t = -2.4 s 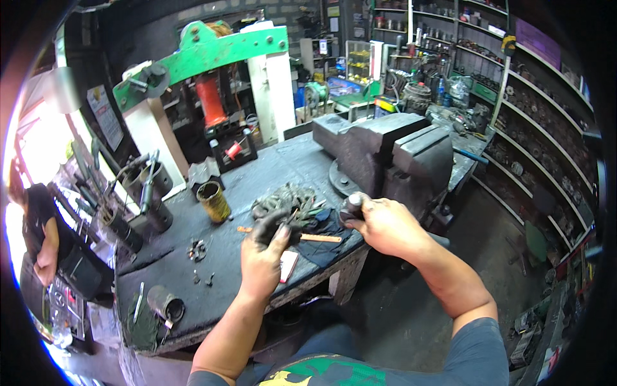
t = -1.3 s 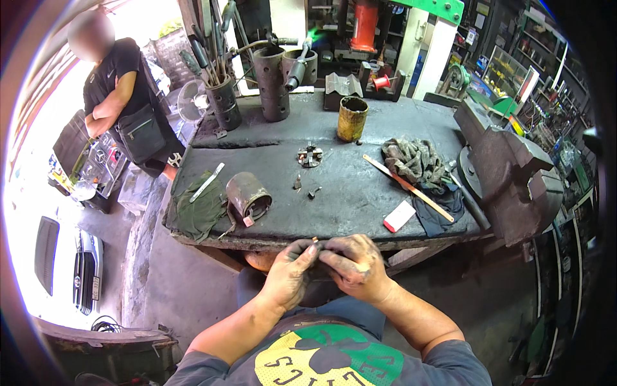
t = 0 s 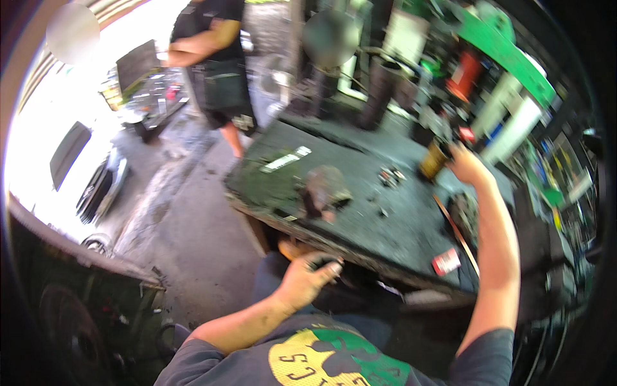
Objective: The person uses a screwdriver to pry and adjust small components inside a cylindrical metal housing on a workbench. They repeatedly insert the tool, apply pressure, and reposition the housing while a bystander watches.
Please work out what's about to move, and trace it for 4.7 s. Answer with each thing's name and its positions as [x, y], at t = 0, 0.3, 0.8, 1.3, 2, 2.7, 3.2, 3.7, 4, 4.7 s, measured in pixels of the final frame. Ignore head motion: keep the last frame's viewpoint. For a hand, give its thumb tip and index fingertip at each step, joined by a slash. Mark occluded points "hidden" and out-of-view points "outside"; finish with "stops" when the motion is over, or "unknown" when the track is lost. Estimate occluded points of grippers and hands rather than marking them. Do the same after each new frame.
small carbon brush with copper lead: [338, 262] [362, 259] [377, 266] [378, 269] [368, 265] hidden hidden [342, 273] [353, 265] [376, 254]
left hand: [338, 266]/[340, 261] [355, 263]/[358, 261] [366, 269]/[367, 268] [367, 273]/[366, 271] [355, 270]/[356, 262] [319, 271]/[318, 266] [341, 277]/[337, 270] [334, 269]/[331, 264] [342, 260]/[348, 258] [325, 270]/[319, 249]
right hand: [448, 164]/[451, 144] [423, 242]/[425, 210] [384, 291]/[379, 261] [388, 287]/[381, 259] [386, 281]/[385, 251] [421, 191]/[446, 162] [467, 216]/[465, 213] [471, 221]/[478, 203] [371, 285]/[372, 266] [370, 270]/[373, 258]

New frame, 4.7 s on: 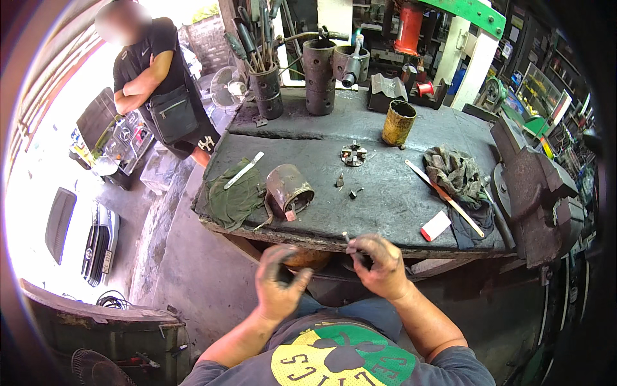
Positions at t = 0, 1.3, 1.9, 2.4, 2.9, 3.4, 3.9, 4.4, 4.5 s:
small carbon brush with copper lead: [348, 240] [314, 215] stops
cylindrical metal motor housing: [289, 189] [304, 179] [305, 180] [308, 181] [303, 181] stops
left hand: [308, 268]/[295, 249] [298, 201]/[303, 161] [292, 197]/[306, 161] [290, 182]/[309, 160] [285, 187]/[303, 160] [264, 179]/[260, 146] [229, 185]/[226, 174] [245, 176]/[239, 166] [245, 176]/[239, 165]
right hand: [353, 256]/[350, 244] [317, 219]/[318, 209] [342, 197]/[341, 182] [316, 230]/[314, 218] [318, 261]/[319, 244] [368, 264]/[372, 244] [413, 161]/[403, 152] [358, 56]/[352, 67] [367, 62]/[364, 69]

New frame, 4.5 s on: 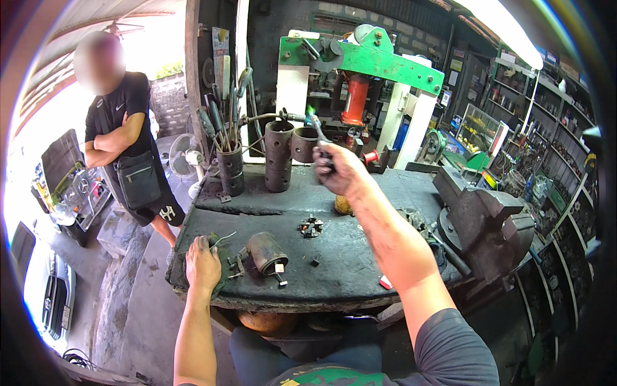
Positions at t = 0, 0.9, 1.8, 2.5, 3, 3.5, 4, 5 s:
flat silver solder bar: [221, 240] [187, 298] [365, 254] [367, 250] [374, 247] [359, 239] [212, 248] [206, 252]
large soldering iron with black handle: [322, 143] [365, 181] [358, 289] [351, 291] [353, 291] [351, 290] [361, 286] [363, 288]
left hand: [213, 249]/[206, 239] [187, 310]/[179, 300] [312, 265]/[318, 250] [306, 264]/[323, 249] [309, 257]/[326, 243] [299, 252]/[310, 236] [210, 260]/[205, 247] [226, 274]/[222, 261]
right hand: [321, 143]/[318, 149] [381, 183]/[389, 170] [365, 317]/[372, 306] [358, 319]/[365, 307] [356, 320]/[361, 308] [354, 321]/[359, 309] [362, 317]/[365, 307] [362, 320]/[364, 311]

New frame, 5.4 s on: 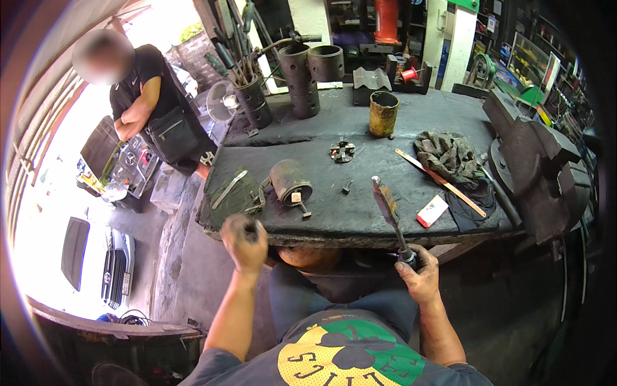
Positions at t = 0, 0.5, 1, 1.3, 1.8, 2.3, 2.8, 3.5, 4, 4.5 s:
small carbon brush with copper lead: [307, 213] [299, 211] [351, 196] [360, 193] [359, 192] [358, 193] [358, 191] [354, 193] [350, 193] [345, 191]
large soldering iron with black handle: [396, 227] [389, 230] [388, 234] [387, 235] [385, 234] [384, 232] stops
left hand: [266, 223]/[256, 211] [305, 222]/[299, 215] [340, 209]/[337, 189] [346, 204]/[346, 186] [344, 206]/[344, 189] [343, 205]/[341, 187] [341, 203]/[340, 186] [337, 205]/[335, 188] [334, 192]/[332, 191] [328, 185]/[329, 195]

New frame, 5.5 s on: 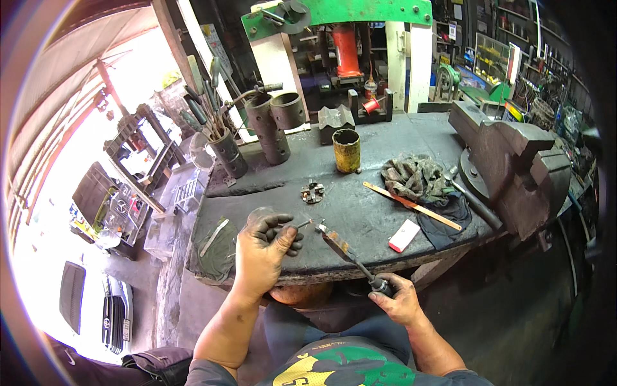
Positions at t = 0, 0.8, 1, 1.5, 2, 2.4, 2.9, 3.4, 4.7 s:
small carbon brush with copper lead: [301, 225] [272, 251] [269, 267] [276, 278] [272, 264] [309, 263] [295, 268] [283, 256] [285, 255]
large soldering iron with black handle: [356, 262] [336, 160] [310, 122] [289, 108] [285, 112] stops
left hand: [294, 228]/[292, 225] [284, 253]/[269, 244] [284, 270]/[270, 261] [285, 282]/[278, 276] [284, 274]/[279, 267] [307, 282]/[308, 271] [301, 275]/[295, 265] [291, 260]/[285, 254] [294, 260]/[285, 252]
right hand: [368, 296]/[373, 281] [347, 189]/[346, 188] [310, 133]/[312, 140] [280, 115]/[284, 119] [332, 207]/[335, 179] [316, 264]/[322, 239] [310, 259]/[327, 225] [330, 255]/[333, 229] [333, 258]/[334, 234]

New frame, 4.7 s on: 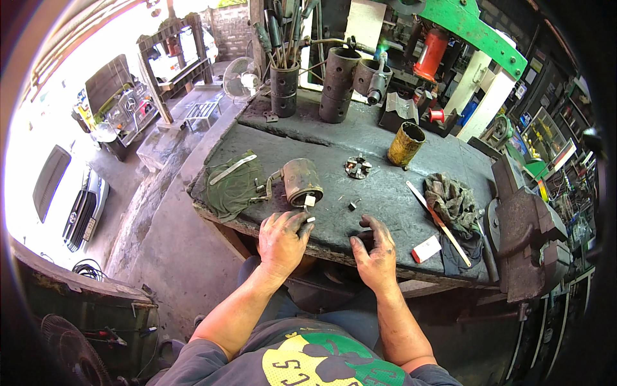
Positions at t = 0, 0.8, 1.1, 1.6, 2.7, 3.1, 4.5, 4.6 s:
small red and white box: [426, 249] [426, 246] [457, 217] [445, 178] [420, 160] stops
left hand: [311, 226]/[306, 215] [234, 233]/[226, 220] [216, 215]/[206, 203] outside outside outside [236, 323]/[265, 282] [237, 237]/[237, 212]
right hand: [352, 241]/[364, 218] [404, 251]/[426, 217] [448, 229]/[473, 208] [440, 190]/[463, 158] [431, 238]/[456, 212] [430, 245]/[452, 222] [429, 255]/[459, 230] [425, 255]/[454, 231]

